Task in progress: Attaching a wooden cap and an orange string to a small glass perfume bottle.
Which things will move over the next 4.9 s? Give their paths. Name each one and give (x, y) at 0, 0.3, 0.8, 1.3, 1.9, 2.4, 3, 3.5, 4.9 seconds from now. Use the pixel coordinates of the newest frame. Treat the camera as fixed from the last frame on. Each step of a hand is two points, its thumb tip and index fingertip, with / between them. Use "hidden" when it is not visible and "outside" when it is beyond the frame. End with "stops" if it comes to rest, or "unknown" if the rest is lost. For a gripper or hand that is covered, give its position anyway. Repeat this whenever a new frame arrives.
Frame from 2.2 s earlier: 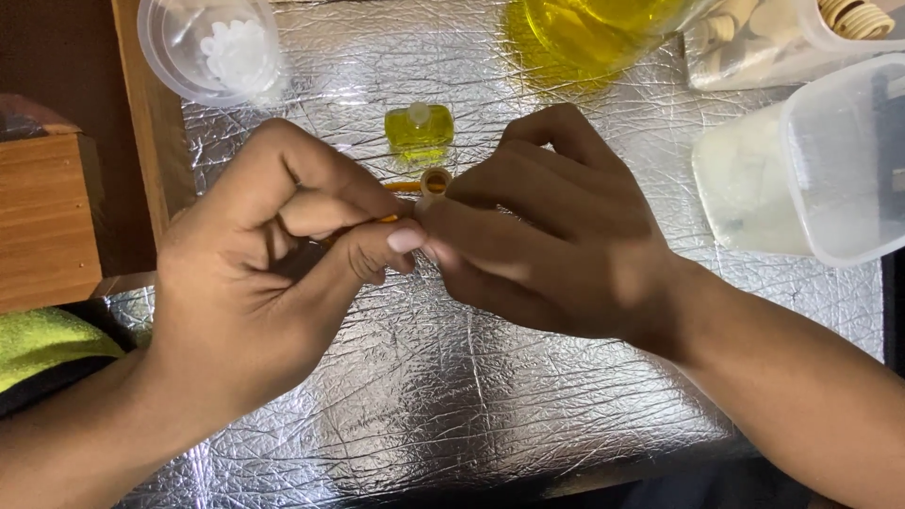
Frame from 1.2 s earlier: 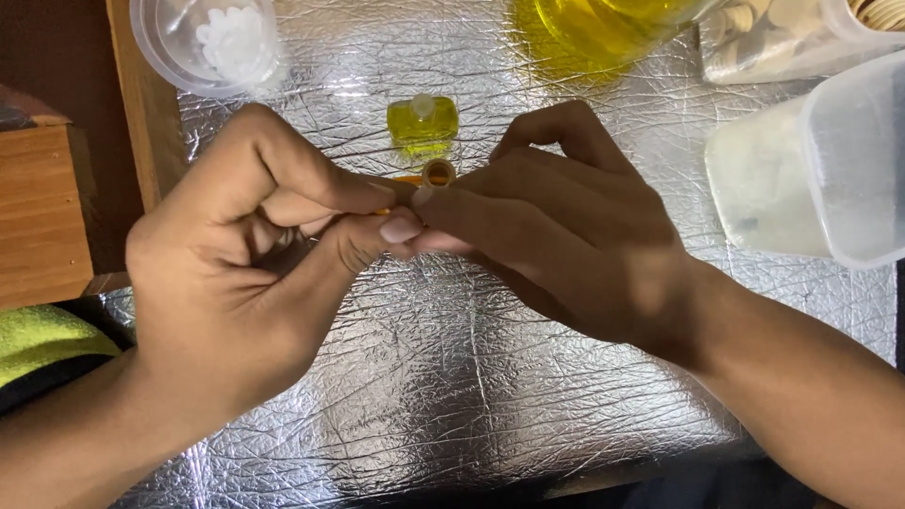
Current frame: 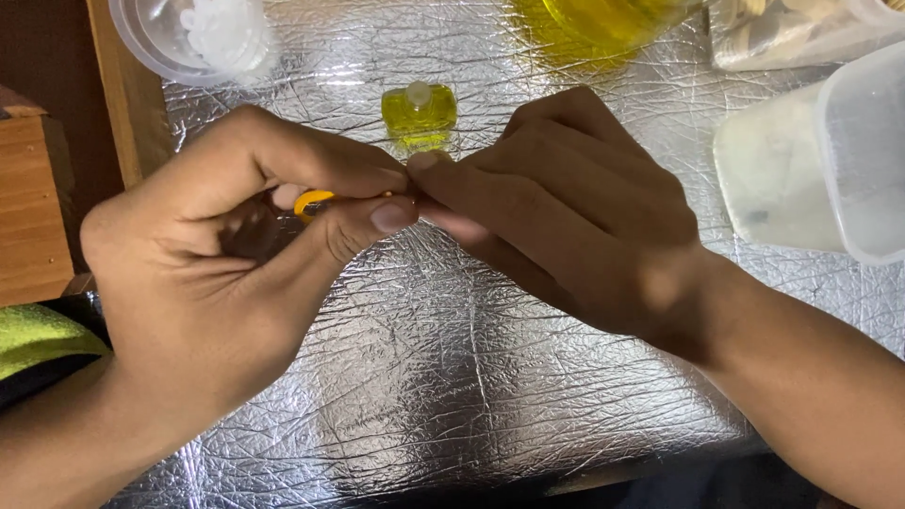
orange string: (311, 199) (311, 192) (324, 208) (400, 213) (430, 190) (390, 246) (423, 202) (419, 205) (516, 180)
left hand: (390, 202)/(348, 207) (389, 205)/(355, 210) (386, 204)/(360, 203) (391, 189)/(375, 183) (412, 197)/(402, 191) (425, 208)/(420, 213) (428, 221)/(423, 221) (410, 206)/(414, 195) (442, 274)/(437, 269)
right hand: (430, 200)/(425, 177) (422, 191)/(427, 179) (425, 205)/(424, 200) (454, 221)/(450, 184) (461, 176)/(465, 181) (455, 224)/(435, 207) (450, 202)/(449, 202) (448, 208)/(448, 202) (465, 172)/(458, 129)

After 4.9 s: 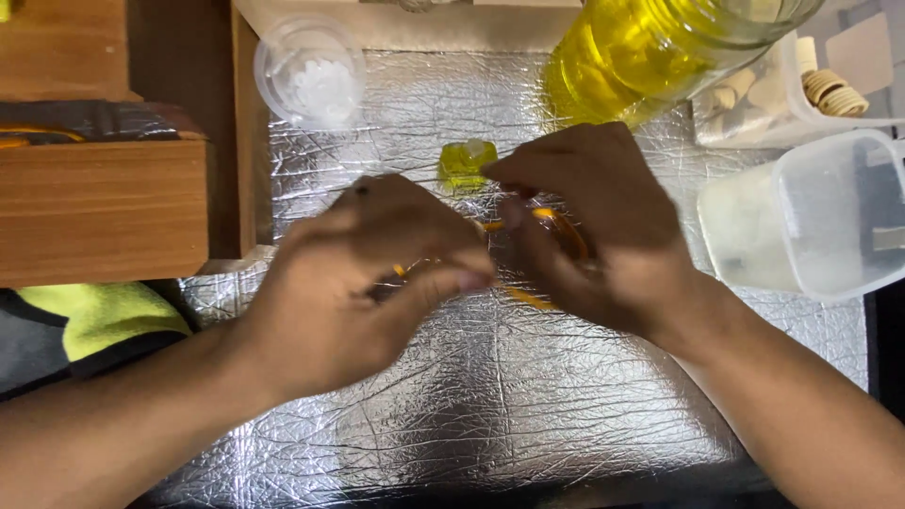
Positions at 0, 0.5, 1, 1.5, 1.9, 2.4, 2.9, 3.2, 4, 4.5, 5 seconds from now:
wooden bottle cap: hidden (475, 239) (520, 165) (502, 194) (489, 251) (492, 238) (561, 145) (573, 119) (510, 210) (523, 173) (476, 268)
orange string: (544, 215) (525, 342) (585, 293) (570, 306) (529, 357) (542, 328) (523, 249) (543, 259) (555, 332) (553, 299) (549, 353)
left hand: (485, 281)/(482, 277) (397, 225)/(461, 214) (418, 215)/(465, 201) (426, 201)/(457, 177) (474, 255)/(503, 222) (486, 249)/(461, 231) (486, 291)/(562, 289) (515, 364)/(551, 367) (483, 289)/(520, 260) (462, 233)/(495, 181) (452, 244)/(525, 191)
right hand: (504, 207)/(500, 176) (459, 260)/(479, 219) (524, 169)/(549, 140) (498, 229)/(506, 191) (506, 271)/(500, 270) (495, 260)/(492, 213) (544, 175)/(553, 135) (559, 141)/(570, 110) (506, 237)/(500, 205) (513, 194)/(516, 170) (488, 303)/(475, 237)

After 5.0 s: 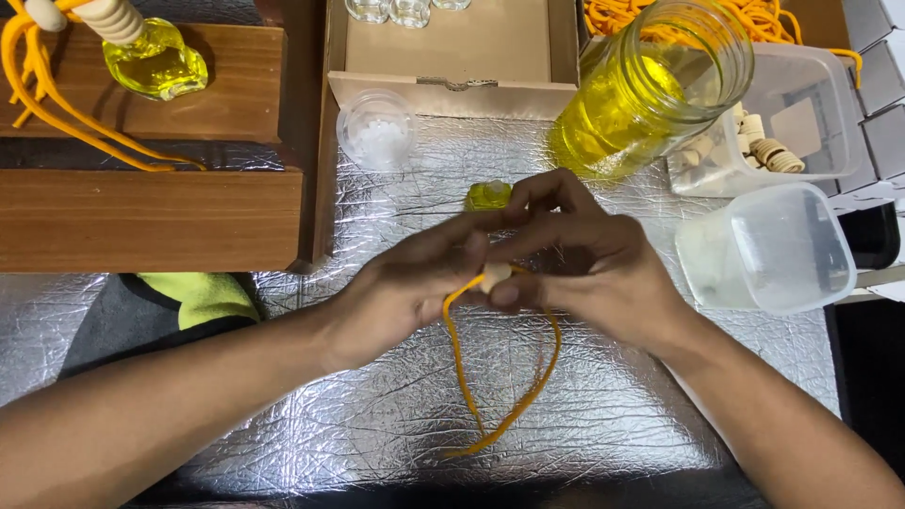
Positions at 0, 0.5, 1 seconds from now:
wooden bottle cap: (495, 276) (563, 167) (568, 160)
orange string: (552, 339) (526, 267) (534, 297)
left hand: (483, 246)/(534, 218) (511, 303)/(550, 305) (521, 389)/(523, 400)
right hand: (504, 304)/(495, 251) (555, 188)/(559, 163) (558, 175)/(566, 157)

